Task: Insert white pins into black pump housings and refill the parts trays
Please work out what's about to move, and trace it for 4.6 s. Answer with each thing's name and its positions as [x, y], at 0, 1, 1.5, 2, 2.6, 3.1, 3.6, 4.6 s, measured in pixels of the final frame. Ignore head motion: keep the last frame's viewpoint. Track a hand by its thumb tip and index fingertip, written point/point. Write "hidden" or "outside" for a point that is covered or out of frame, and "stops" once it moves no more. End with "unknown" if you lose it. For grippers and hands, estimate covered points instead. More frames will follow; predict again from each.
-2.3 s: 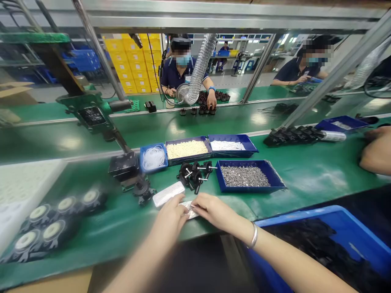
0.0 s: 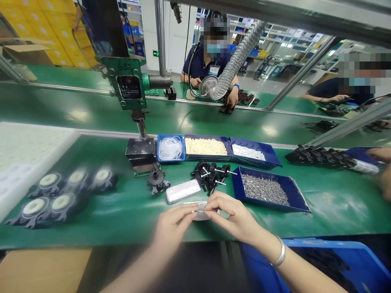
bunch of white pins: hidden hidden hidden hidden [199, 203] [209, 213] [216, 217] [217, 214]
left hand: [178, 217]/[183, 214] [165, 211]/[170, 212] [166, 212]/[170, 210] [165, 209]/[170, 210] [187, 202]/[183, 209] [199, 212]/[192, 216] [206, 213]/[202, 212] [211, 214]/[200, 210]
right hand: [193, 215]/[191, 217] [172, 188]/[173, 191] [172, 190]/[173, 194] [170, 189]/[172, 192] [185, 193]/[188, 196] [192, 227]/[186, 204] [194, 229]/[190, 205] [195, 230]/[193, 201]

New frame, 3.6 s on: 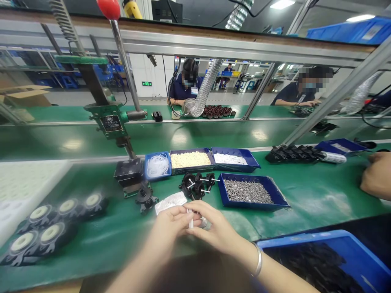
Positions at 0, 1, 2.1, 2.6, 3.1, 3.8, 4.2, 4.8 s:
small white pin box: [191, 221] [191, 221] [191, 221] [191, 221] [191, 221] [193, 236] [221, 208] [232, 163]
bunch of white pins: [191, 219] [192, 216] [191, 214] [202, 211] hidden hidden hidden hidden
left hand: [180, 215]/[180, 217] [184, 216]/[178, 215] [181, 214]/[177, 215] [189, 209]/[187, 209] [166, 227]/[166, 208] [167, 233]/[174, 222] unknown
right hand: [173, 234]/[168, 212] [174, 235]/[172, 208] [173, 233]/[171, 208] [185, 217]/[183, 198] [213, 160]/[213, 153] [180, 241]/[177, 221] [210, 210]/[206, 194] [220, 154]/[220, 157]

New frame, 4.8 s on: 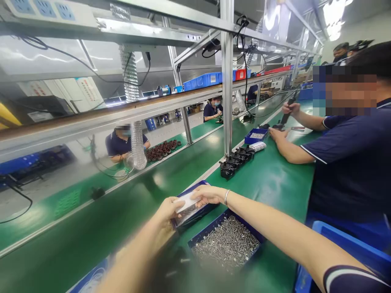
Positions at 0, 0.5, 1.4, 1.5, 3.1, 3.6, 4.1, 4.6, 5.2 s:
small white pin box: [188, 201] [185, 199] [187, 201] [187, 197] [191, 193] [193, 195] [195, 194] [191, 186] [193, 188]
left hand: [171, 203]/[170, 205] [166, 198]/[168, 202] [168, 197]/[168, 200] [168, 196]/[168, 198] [155, 186]/[163, 189] unknown
right hand: [172, 200]/[174, 203] [170, 195]/[175, 203] [170, 192]/[174, 200] [171, 190]/[174, 198] [180, 179]/[182, 190] [181, 182]/[183, 189] [178, 184]/[183, 193] [173, 196]/[174, 185] [173, 196]/[175, 194]

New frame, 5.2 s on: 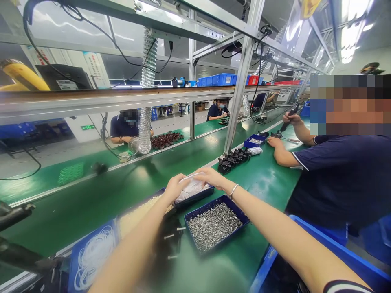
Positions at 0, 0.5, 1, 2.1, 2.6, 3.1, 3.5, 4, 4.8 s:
small white pin box: [191, 178] [185, 178] [165, 171] [199, 150] stops
small white pin box: hidden hidden [142, 291] outside [189, 216] [189, 186] [189, 184] [191, 178] [195, 175]
left hand: [173, 181]/[172, 184] [140, 246]/[143, 229] outside outside [166, 220]/[166, 214] [172, 182]/[173, 187] [173, 184]/[173, 190] [174, 176]/[174, 186] [181, 190]/[184, 184]
right hand: [177, 179]/[177, 179] [176, 175]/[177, 179] [156, 171]/[155, 172] outside [180, 231]/[176, 210] [175, 180]/[179, 187] [176, 181]/[178, 183] [178, 173]/[181, 178] [185, 170]/[183, 175]

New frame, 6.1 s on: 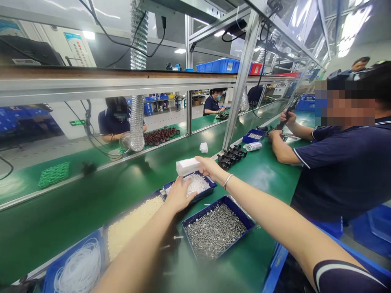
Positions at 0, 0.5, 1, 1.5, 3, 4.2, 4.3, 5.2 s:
small white pin box: [189, 166] [183, 171] [210, 136] stops
blue tray of metal screws: [216, 230] [216, 230] [216, 230] [216, 230] [216, 230] [243, 249] [245, 256] [230, 249]
white pin: hidden hidden hidden hidden hidden [209, 212] [209, 212] [208, 203]
left hand: [179, 195]/[175, 182] [183, 197]/[177, 184] [179, 191]/[178, 182] [184, 193]/[185, 189] [174, 185]/[178, 179] [225, 277]/[218, 221] [222, 283]/[219, 230] [230, 266]/[225, 243]
right hand: [178, 159]/[180, 165] [173, 159]/[174, 165] [197, 170]/[197, 173] [216, 203]/[210, 193] [215, 202]/[206, 195] [219, 215]/[210, 206] [221, 214]/[212, 204] [193, 207]/[191, 207]

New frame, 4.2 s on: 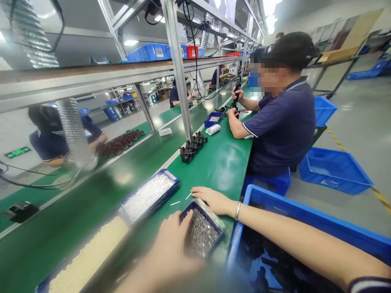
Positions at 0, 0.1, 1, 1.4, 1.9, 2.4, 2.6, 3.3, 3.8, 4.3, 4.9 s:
blue tray of metal screws: [199, 232] [203, 237] [189, 238] [186, 243] [184, 242] [174, 217] [168, 204] [167, 209] [186, 208] [187, 198] [119, 193]
white pin: [175, 203] [175, 203] [172, 195] [170, 192] [170, 195] hidden hidden hidden hidden hidden hidden
left hand: [185, 268]/[177, 213] [186, 273]/[180, 220] [186, 256]/[184, 232] [184, 263]/[184, 239] [193, 272]/[180, 236] [180, 246]/[168, 211] [168, 231]/[163, 205] outside/[129, 253] [162, 257]/[142, 215] [163, 249]/[141, 208] [84, 240]/[68, 212]
right hand: [182, 203]/[174, 198] [183, 202]/[175, 194] [159, 205]/[157, 205] [159, 199]/[161, 201] [162, 202]/[160, 205] [122, 196]/[121, 192] [150, 192]/[149, 191] [167, 195]/[170, 193] [192, 209]/[195, 210] [197, 202]/[202, 199] [119, 194]/[124, 192]

